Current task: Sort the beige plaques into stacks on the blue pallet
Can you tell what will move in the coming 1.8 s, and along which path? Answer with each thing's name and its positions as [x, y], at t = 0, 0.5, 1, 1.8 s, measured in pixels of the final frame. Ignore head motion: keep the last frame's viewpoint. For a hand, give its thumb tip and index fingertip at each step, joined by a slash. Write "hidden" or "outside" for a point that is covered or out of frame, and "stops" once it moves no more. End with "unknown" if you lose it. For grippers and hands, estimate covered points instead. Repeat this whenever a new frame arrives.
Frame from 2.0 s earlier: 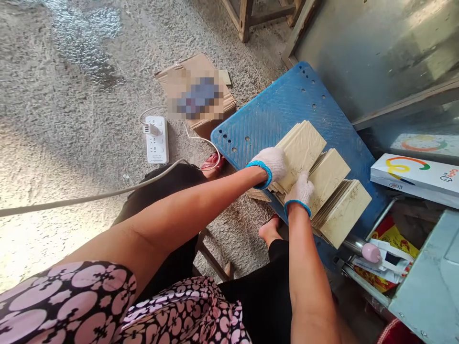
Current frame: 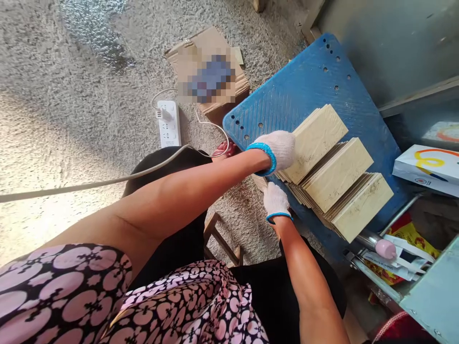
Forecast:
beige rectangular plaque: [262, 184] [281, 151] [302, 119] [330, 143]
left hand: [290, 155]/[286, 153] [294, 81]/[296, 67] [310, 115]/[309, 109] [310, 147]/[305, 143]
right hand: [266, 189]/[268, 191] [287, 161]/[282, 159] [307, 170]/[305, 152] [327, 158]/[313, 165]

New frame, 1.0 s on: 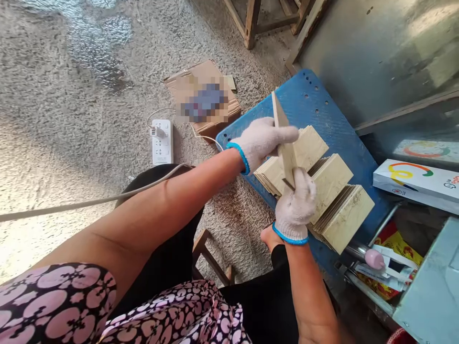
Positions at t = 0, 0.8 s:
beige rectangular plaque: [284, 141] [309, 159]
left hand: [293, 137]/[293, 131] [296, 163]/[292, 159]
right hand: [294, 184]/[291, 168] [313, 173]/[301, 179]

